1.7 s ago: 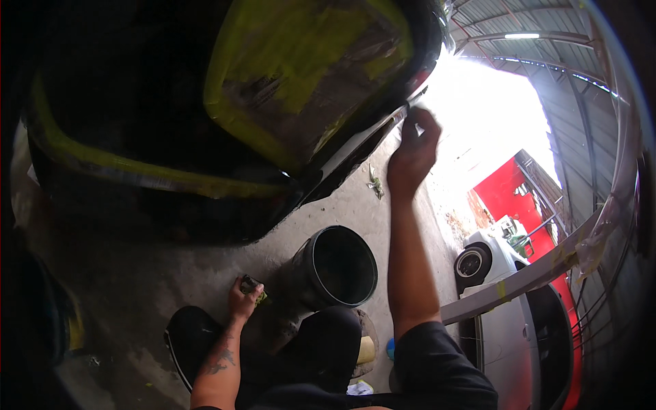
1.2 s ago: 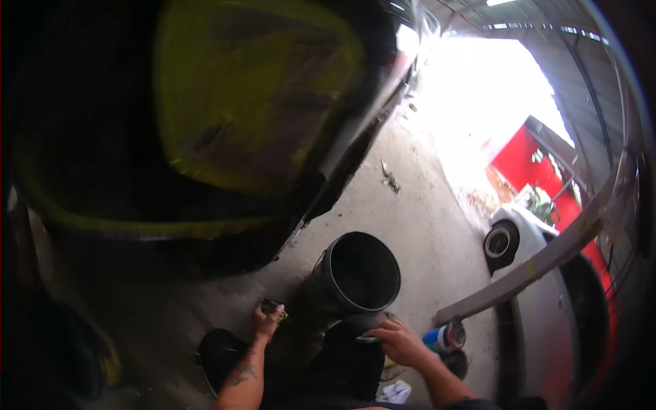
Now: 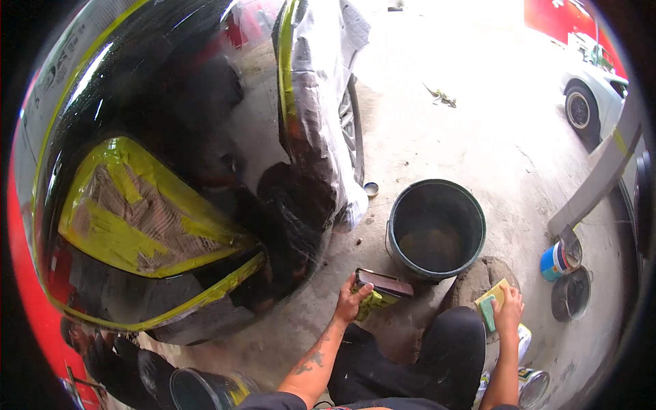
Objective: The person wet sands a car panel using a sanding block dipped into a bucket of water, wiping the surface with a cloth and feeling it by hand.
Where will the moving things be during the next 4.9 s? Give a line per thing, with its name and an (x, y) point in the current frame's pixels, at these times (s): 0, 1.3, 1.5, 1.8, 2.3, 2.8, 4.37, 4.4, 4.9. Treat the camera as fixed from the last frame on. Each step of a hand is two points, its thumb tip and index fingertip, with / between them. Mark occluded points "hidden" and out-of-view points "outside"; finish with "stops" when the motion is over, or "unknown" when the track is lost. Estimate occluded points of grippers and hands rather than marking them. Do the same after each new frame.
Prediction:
green cloth: (375, 300) (398, 265) (433, 247) (430, 234) (352, 298) (345, 298) (367, 275) (369, 277) (361, 279)
black sanding block: (384, 283) hidden hidden (437, 210) (353, 272) (363, 291) (376, 301) (377, 302) (370, 302)
left hand: (374, 282)/(372, 272) (415, 285)/(408, 279) (438, 260)/(436, 250) (425, 247)/(419, 232) (338, 276)/(350, 269) (341, 285)/(342, 269) (284, 185)/(268, 129) (289, 192)/(275, 137) (302, 269)/(311, 229)
right hand: (493, 300)/(500, 284) (428, 258)/(428, 258) (441, 246)/(440, 244) (436, 217)/(429, 210) (357, 279)/(355, 264) (350, 281)/(348, 269) (362, 257)/(348, 253) (361, 256)/(348, 253) (359, 259)/(346, 259)

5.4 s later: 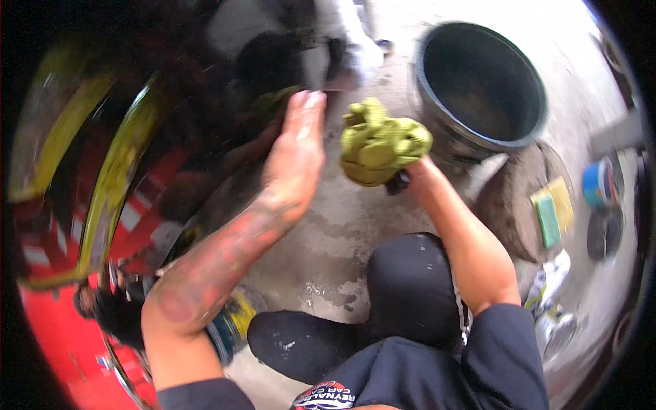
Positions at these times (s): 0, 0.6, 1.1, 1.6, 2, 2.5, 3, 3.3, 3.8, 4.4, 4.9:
green cloth: (381, 143) (403, 145) (402, 146) (418, 136) (417, 135) (418, 133) (420, 129) (415, 133) stops
black sanding block: (396, 181) (426, 180) (426, 178) (443, 166) (443, 162) (443, 158) (446, 153) (442, 157) (444, 156) (444, 157) (438, 165)
left hand: (311, 146)/(323, 100) (304, 165)/(261, 107) (256, 194)/(200, 152) (221, 213)/(163, 188) (192, 227)/(139, 214) unknown
right hand: (388, 119)/(369, 115) (401, 119)/(382, 110) (384, 147)/(375, 121) (420, 122)/(402, 117) (443, 169)/(425, 133) (437, 165)/(426, 130) (440, 158)/(425, 127) (437, 164)/(419, 132) (439, 159)/(423, 131) (440, 160)/(424, 132) (432, 165)/(416, 139)

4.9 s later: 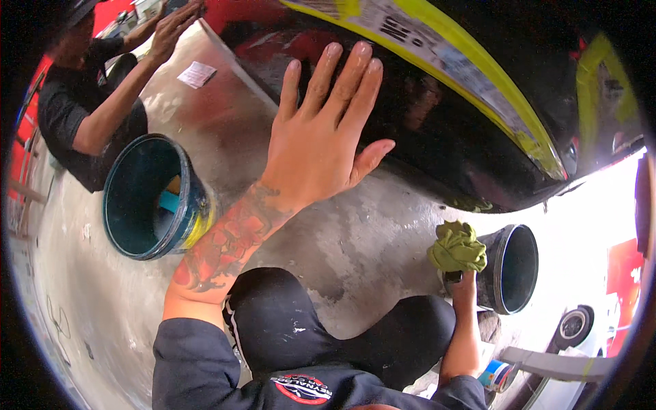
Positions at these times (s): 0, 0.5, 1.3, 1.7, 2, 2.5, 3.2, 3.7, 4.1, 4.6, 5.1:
green cloth: (457, 248) (454, 249) (451, 246) (450, 247) (450, 244) (450, 245) (446, 241) (452, 245) (455, 245) (465, 248) (498, 266)
black sanding block: (452, 275) (447, 277) (440, 272) (442, 275) (441, 272) (440, 273) (435, 267) (441, 270) (444, 270) (452, 275) (452, 293)
left hand: (382, 140)/(371, 60) (441, 195)/(463, 135) (460, 231)/(508, 195) (402, 212)/(445, 174) (340, 206)/(372, 170) (326, 213)/(358, 181) (435, 198)/(487, 190) (340, 186)/(383, 179) (464, 188)/(512, 177) (456, 218)/(491, 207) (506, 271)/(529, 260)
right hand: (448, 271)/(456, 250) (466, 235)/(455, 224) (462, 237)/(450, 221) (460, 231)/(449, 221) (463, 231)/(452, 220) (462, 236)/(453, 226) (461, 230)/(451, 219) (464, 233)/(457, 220) (466, 237)/(461, 223) (477, 241)/(471, 229) (505, 259)/(495, 244)

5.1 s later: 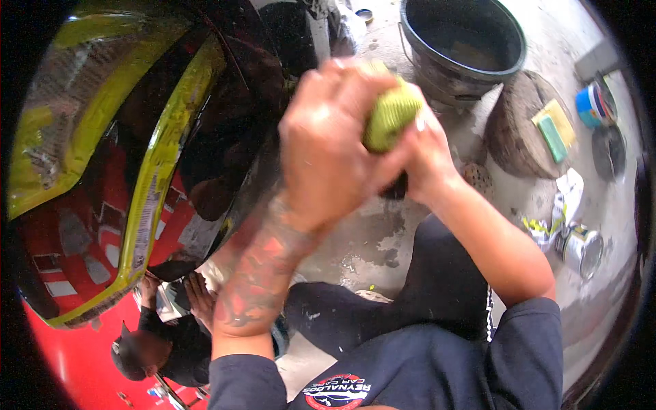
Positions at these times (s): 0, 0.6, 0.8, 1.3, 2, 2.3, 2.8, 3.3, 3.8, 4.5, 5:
green cloth: (391, 111) (232, 164) (230, 166) (239, 120) (235, 147) (238, 145) (234, 146) (239, 145) (231, 166) stops
black sanding block: (395, 186) (324, 93) (292, 121) (287, 80) (285, 54) (288, 79) (283, 67) (292, 108) (281, 81) (282, 52) (284, 65)
left hand: (393, 114)/(384, 75) (238, 201)/(256, 173) (239, 192)/(242, 147) (240, 150)/(249, 102) (257, 166)/(241, 139) (259, 163)/(244, 136) (260, 165)/(240, 136) (257, 162)/(237, 127) (251, 180)/(232, 151) (256, 179)/(236, 152) (255, 180)/(236, 155)
right hand: (396, 85)/(379, 78) (314, 104)/(331, 80) (283, 135)/(305, 100) (282, 105)/(296, 69) (274, 80)/(294, 47) (277, 100)/(296, 67) (275, 93)/(294, 62) (279, 124)/(297, 89) (277, 114)/(287, 75) (270, 75)/(293, 45) (271, 85)/(295, 56)

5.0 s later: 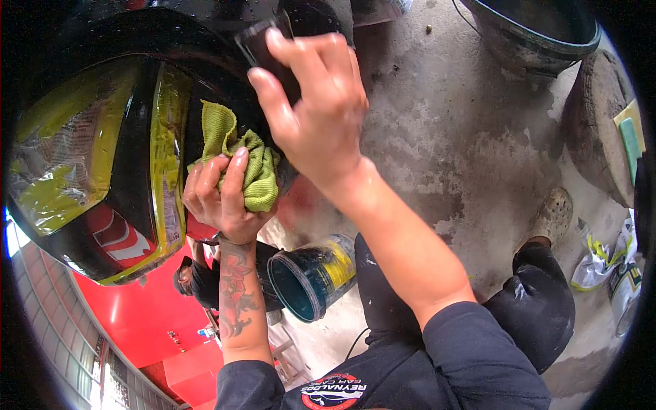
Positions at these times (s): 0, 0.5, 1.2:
black sanding block: (268, 53) (275, 69) (301, 65)
right hand: (261, 76)/(274, 41) (266, 85)/(276, 53) (293, 111)/(265, 49)

